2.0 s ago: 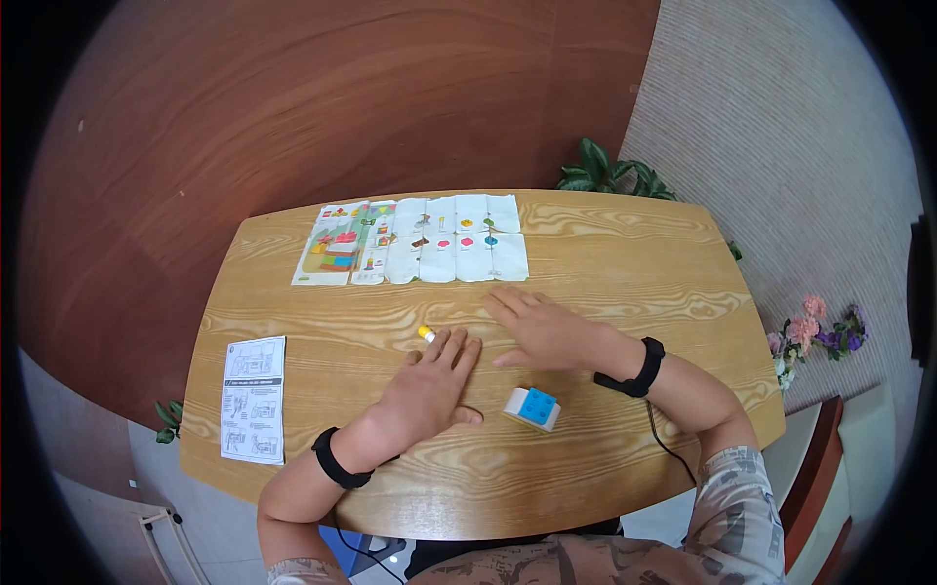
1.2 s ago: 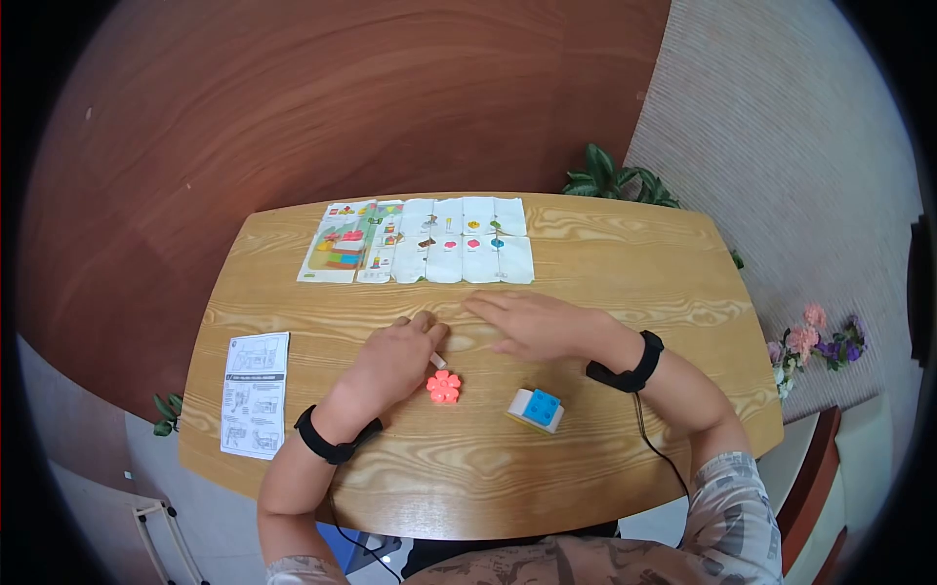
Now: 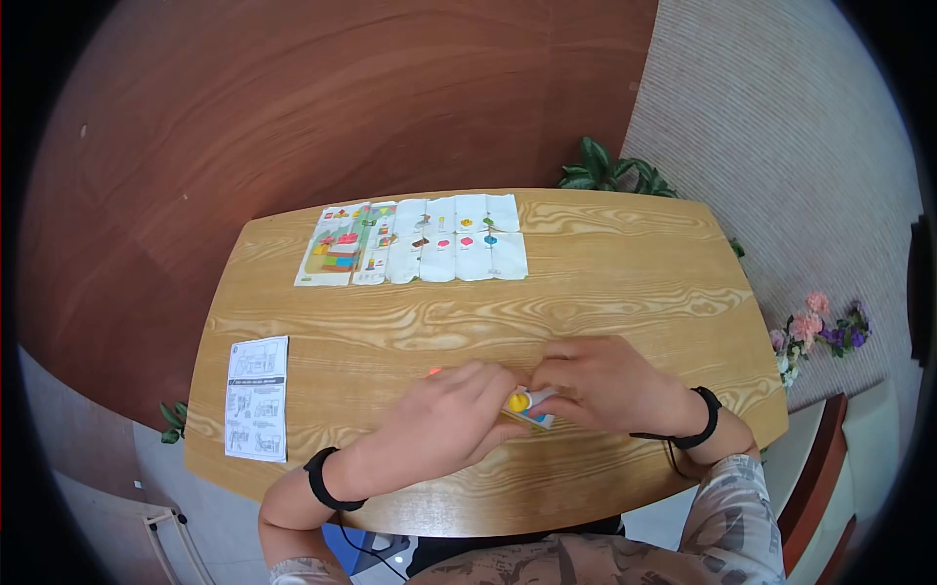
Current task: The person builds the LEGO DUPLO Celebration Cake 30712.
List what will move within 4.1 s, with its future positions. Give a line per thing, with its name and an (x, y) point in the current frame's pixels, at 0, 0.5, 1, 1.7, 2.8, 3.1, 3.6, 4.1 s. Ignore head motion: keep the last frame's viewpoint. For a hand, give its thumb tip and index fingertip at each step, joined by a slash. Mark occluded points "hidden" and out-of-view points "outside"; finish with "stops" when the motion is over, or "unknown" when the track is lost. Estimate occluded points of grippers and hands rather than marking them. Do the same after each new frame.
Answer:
white toy candle with yellow flame: (530, 399) (544, 401) (540, 402) (547, 381) (547, 393) (541, 398) (537, 402) hidden
left hand: (519, 429)/(512, 389) (527, 430)/(517, 393) (521, 421)/(515, 393) (528, 420)/(524, 392) (527, 420)/(525, 400) (528, 419)/(521, 402) (529, 418)/(510, 412) (527, 421)/(521, 407)
right hand: (539, 412)/(541, 388) (543, 413)/(542, 397) (542, 408)/(539, 396) (547, 396)/(541, 372) (547, 407)/(542, 385) (556, 410)/(544, 392) stops

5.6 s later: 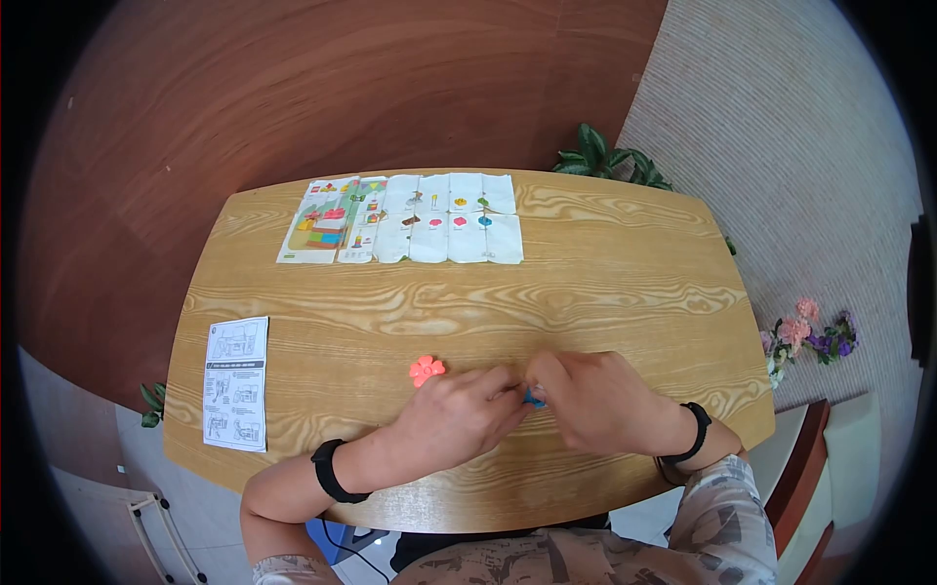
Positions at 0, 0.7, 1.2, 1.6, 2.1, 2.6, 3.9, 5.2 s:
white toy candle with yellow flame: hidden (542, 392) (541, 393) (538, 391) (537, 389) (554, 344) (527, 359) (555, 334)
blue, white and yellow brick stack: (531, 398) (529, 398) (526, 397) (512, 399) (513, 396) (531, 361) (512, 374) (536, 354)
coral pink flower piece: (426, 370) (426, 370) (426, 370) (426, 370) (426, 370) hidden (479, 389) hidden
left hand: (522, 410)/(512, 403) (522, 409)/(512, 400) (524, 410)/(516, 398) (523, 411)/(524, 393) (520, 415)/(516, 381) (452, 409)/(463, 345) (487, 398)/(485, 362) (461, 388)/(447, 354)
right hand: (561, 411)/(550, 383) (553, 408)/(548, 385) (538, 406)/(545, 382) (532, 404)/(538, 383) (529, 401)/(542, 375) (540, 371)/(554, 329) (515, 390)/(521, 361) (544, 375)/(549, 341)

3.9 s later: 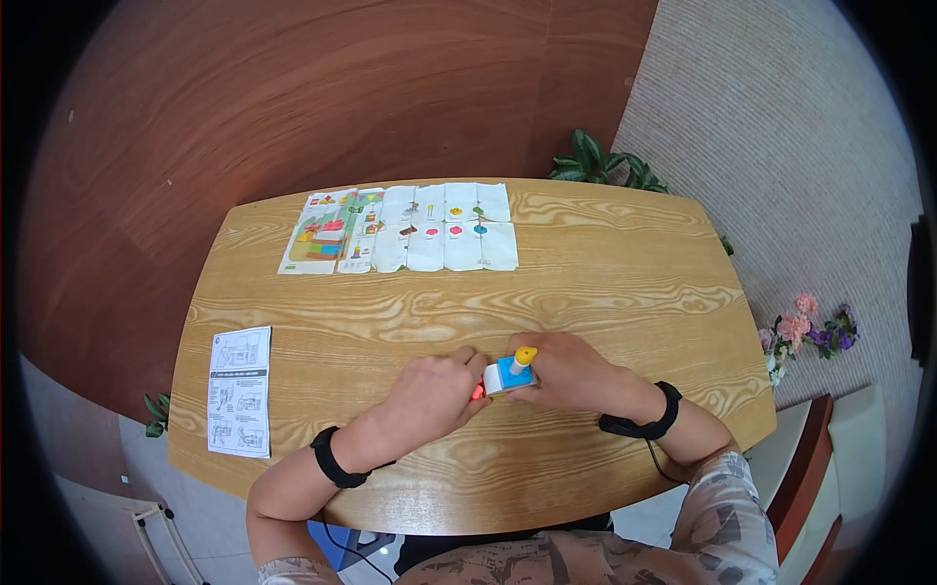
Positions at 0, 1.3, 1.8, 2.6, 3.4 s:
white toy candle with yellow flame: (521, 361) (549, 337) (550, 329) stops
blue, white and yellow brick stack: (508, 377) (531, 357) stops
coral pink flower piece: (476, 392) hidden hidden hidden (432, 368)
left hand: (484, 401)/(482, 366) (459, 392)/(444, 359) (454, 391)/(435, 352) (457, 394)/(436, 350) (520, 544)/(488, 537)
right hand: (512, 393)/(517, 365) (541, 378)/(544, 344) (543, 370)/(545, 335) (542, 372)/(544, 335) (538, 562)/(541, 529)

